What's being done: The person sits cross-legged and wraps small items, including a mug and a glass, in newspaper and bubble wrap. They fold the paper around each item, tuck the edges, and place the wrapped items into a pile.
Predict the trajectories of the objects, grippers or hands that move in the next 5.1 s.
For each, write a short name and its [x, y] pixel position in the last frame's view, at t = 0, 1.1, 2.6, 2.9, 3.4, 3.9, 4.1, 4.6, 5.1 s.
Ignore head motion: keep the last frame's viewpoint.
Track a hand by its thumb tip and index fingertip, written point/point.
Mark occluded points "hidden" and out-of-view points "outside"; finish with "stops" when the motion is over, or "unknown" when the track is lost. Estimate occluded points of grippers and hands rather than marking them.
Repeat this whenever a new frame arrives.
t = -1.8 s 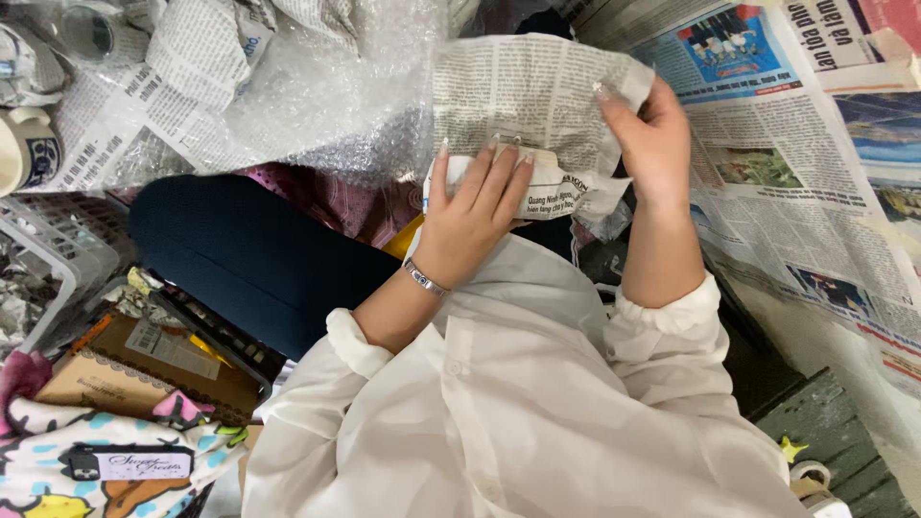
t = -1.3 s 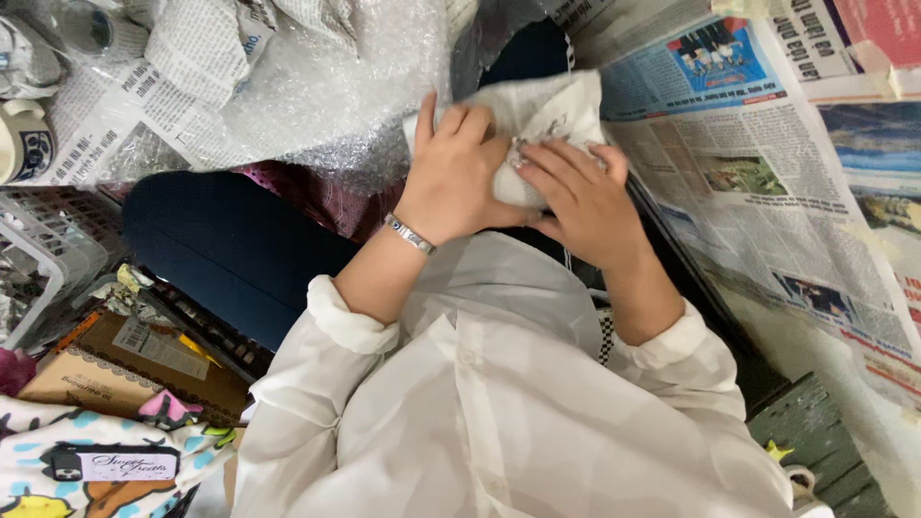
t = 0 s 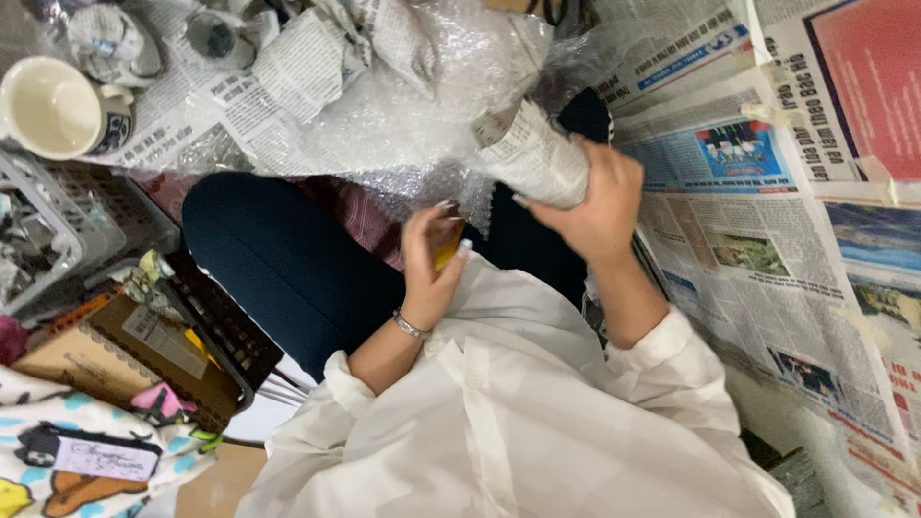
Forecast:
newspaper-wrapped cup: [535, 158] [405, 218] [427, 224] [423, 227] [426, 233] [427, 234] [448, 246] [461, 270] [457, 270]
left hand: [468, 246]/[440, 204] [453, 255]/[409, 193] [444, 234]/[410, 197] [449, 243]/[417, 201] [456, 255]/[422, 204] [462, 260]/[421, 195] [468, 285]/[445, 209] [470, 308]/[463, 235] [469, 292]/[454, 233]
right hand: [522, 202]/[574, 141] [420, 254]/[422, 231] [406, 238]/[442, 207] [409, 248]/[431, 234] [419, 253]/[442, 250] [436, 223]/[438, 209] [443, 208]/[426, 192] [467, 255]/[429, 224] [453, 242]/[431, 230]

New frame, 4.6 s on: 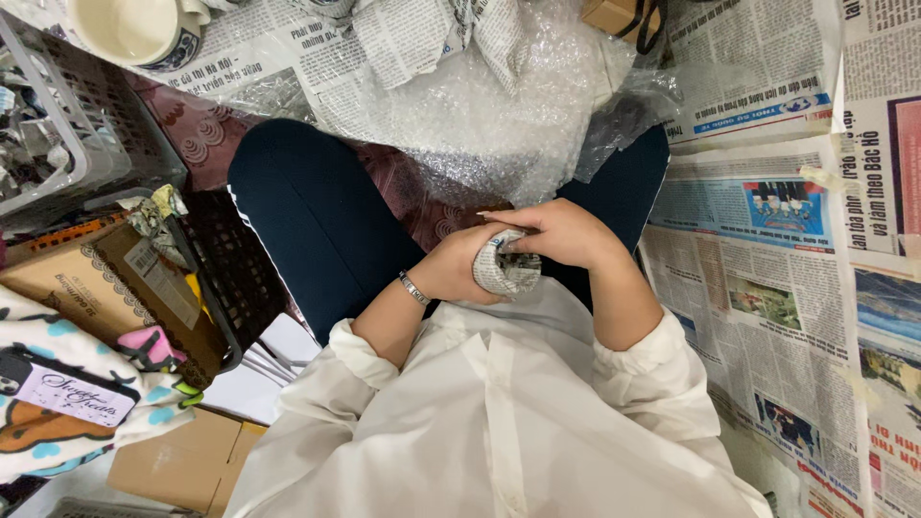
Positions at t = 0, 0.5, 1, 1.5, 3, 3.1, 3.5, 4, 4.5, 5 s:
newspaper-wrapped cup: [507, 263] [500, 262] [492, 237] [469, 229] [589, 252] [595, 262] [590, 266] [575, 258] [583, 254] [592, 257]
left hand: [508, 301]/[519, 230] [509, 286]/[513, 226] [499, 267]/[491, 198] [499, 248]/[470, 190] [586, 288]/[600, 216] [585, 289]/[604, 221] [581, 287]/[597, 221] [577, 289]/[605, 209] [570, 290]/[605, 230] [592, 257]/[609, 233]
right hand: [514, 251]/[485, 213] [499, 236]/[480, 220] [492, 227]/[479, 156] [452, 244]/[441, 190] [596, 228]/[642, 193] [642, 255]/[662, 214] [560, 313]/[580, 283] [563, 292]/[589, 259] [583, 263]/[599, 253] [622, 276]/[646, 240]

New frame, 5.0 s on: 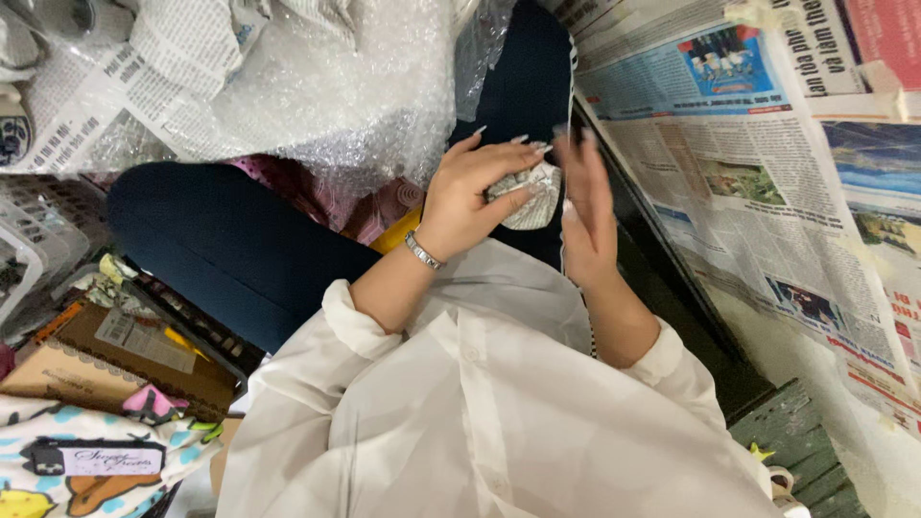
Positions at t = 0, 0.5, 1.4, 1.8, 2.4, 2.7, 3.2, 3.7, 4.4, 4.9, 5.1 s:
newspaper-wrapped cup: [527, 194] [505, 195] [490, 172] outside outside outside [191, 24] [179, 60] outside outside outside
left hand: [527, 194]/[536, 160] [512, 206]/[514, 123] [420, 172]/[427, 140] [371, 84]/outside [287, 24]/outside [268, 23]/outside [207, 64]/outside [195, 118]/outside outside [267, 56]/outside [271, 51]/outside
right hand: [563, 206]/[581, 153] [482, 239]/[479, 179] [504, 175]/[499, 134] outside outside outside [282, 21]/[266, 24] [275, 75]/[244, 42] outside outside outside

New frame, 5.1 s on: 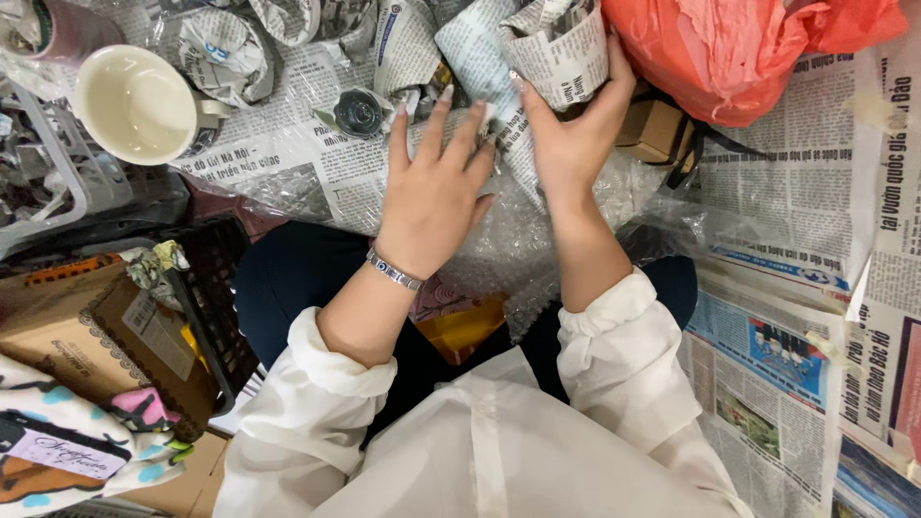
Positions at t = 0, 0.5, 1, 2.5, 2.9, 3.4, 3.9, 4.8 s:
newspaper-wrapped cup: [557, 53] [558, 52] [559, 51] [589, 42] stops
clear ribbed glass: hidden hidden hidden [213, 135] [213, 135] [213, 135] [213, 135] [187, 125]
left hand: [485, 202]/[490, 143] [497, 198]/[507, 124] [485, 212]/[495, 143] [507, 173]/[507, 152] [512, 171]/[515, 150] [493, 162]/[492, 140] [204, 120]/[161, 107] [261, 154]/[218, 155]
right hand: [523, 87]/[614, 42] [531, 84]/[606, 38] [529, 83]/[613, 38] [563, 125]/[580, 122] [560, 124]/[575, 114] [559, 126]/[573, 115] [552, 127]/[565, 118] [523, 142]/[529, 125]

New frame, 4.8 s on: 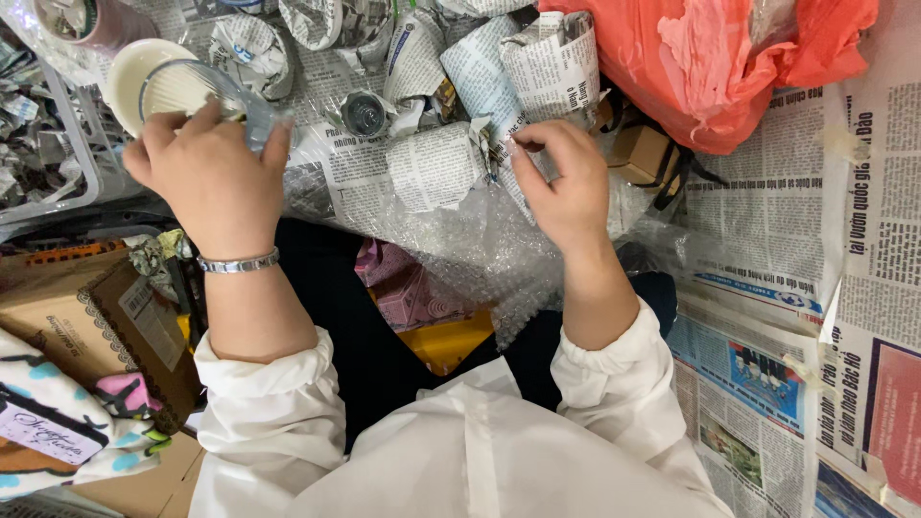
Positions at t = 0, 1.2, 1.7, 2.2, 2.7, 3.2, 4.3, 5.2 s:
newspaper sheet with colour photos: hidden [508, 101] [495, 119] [477, 90] [504, 101] [489, 96] [543, 106] [601, 101]
left hand: [276, 142]/[237, 139] [504, 167]/[456, 73] [490, 160]/[477, 111] [410, 123]/[434, 138] [369, 126]/[398, 55] [355, 109]/[417, 80] [291, 107]/[337, 62] [432, 137]/[424, 86]
right hand: [516, 151]/[522, 136] [568, 150]/[577, 111] [561, 164]/[554, 147] [540, 154]/[568, 104] [491, 219]/[469, 205] [512, 195]/[530, 128] [700, 120]/[684, 101] [714, 125]/[771, 109]

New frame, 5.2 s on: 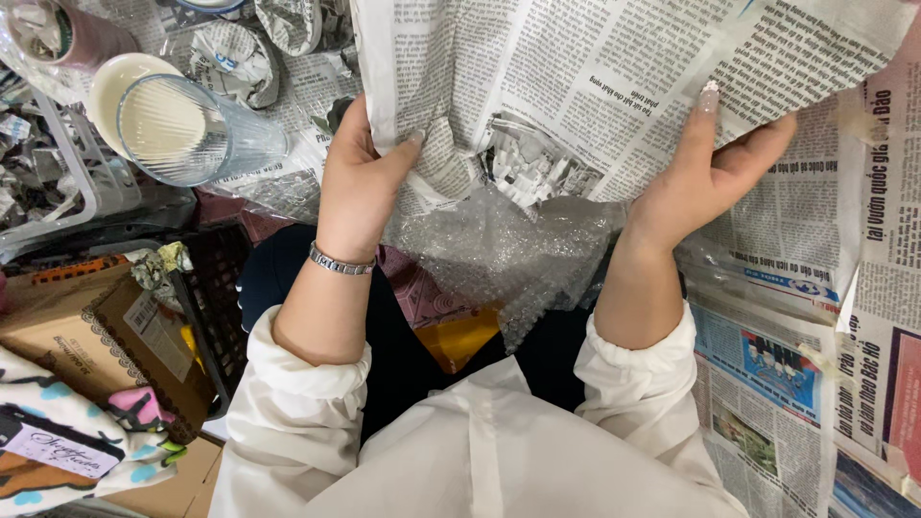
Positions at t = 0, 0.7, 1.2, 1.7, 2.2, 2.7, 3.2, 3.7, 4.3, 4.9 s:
newspaper sheet with colour photos: [590, 86] [597, 219] [636, 305] [607, 324] [590, 344] [581, 340] [590, 344] [598, 350] [593, 340] [596, 352]
clear ribbed glass: [199, 132] [199, 132] [199, 132] [199, 132] [236, 144] [306, 356] [543, 423] [536, 391] hidden hidden
left hand: [418, 136]/[406, 84] [496, 245]/[459, 204] [593, 419]/[640, 379] [399, 249]/[385, 235] [287, 149]/[199, 147] [377, 326]/[252, 405] [585, 462]/[650, 511] [559, 451]/[611, 442] [570, 447]/[621, 396] [573, 417]/[614, 381]
right hand: [711, 102]/[771, 82] [656, 338]/[659, 306] [586, 471]/[574, 449] [556, 396]/[575, 354] [555, 387]/[572, 351] [545, 387]/[595, 334] [616, 393]/[673, 355] [629, 446]/[668, 424] [589, 422]/[589, 414] [641, 424]/[662, 420]

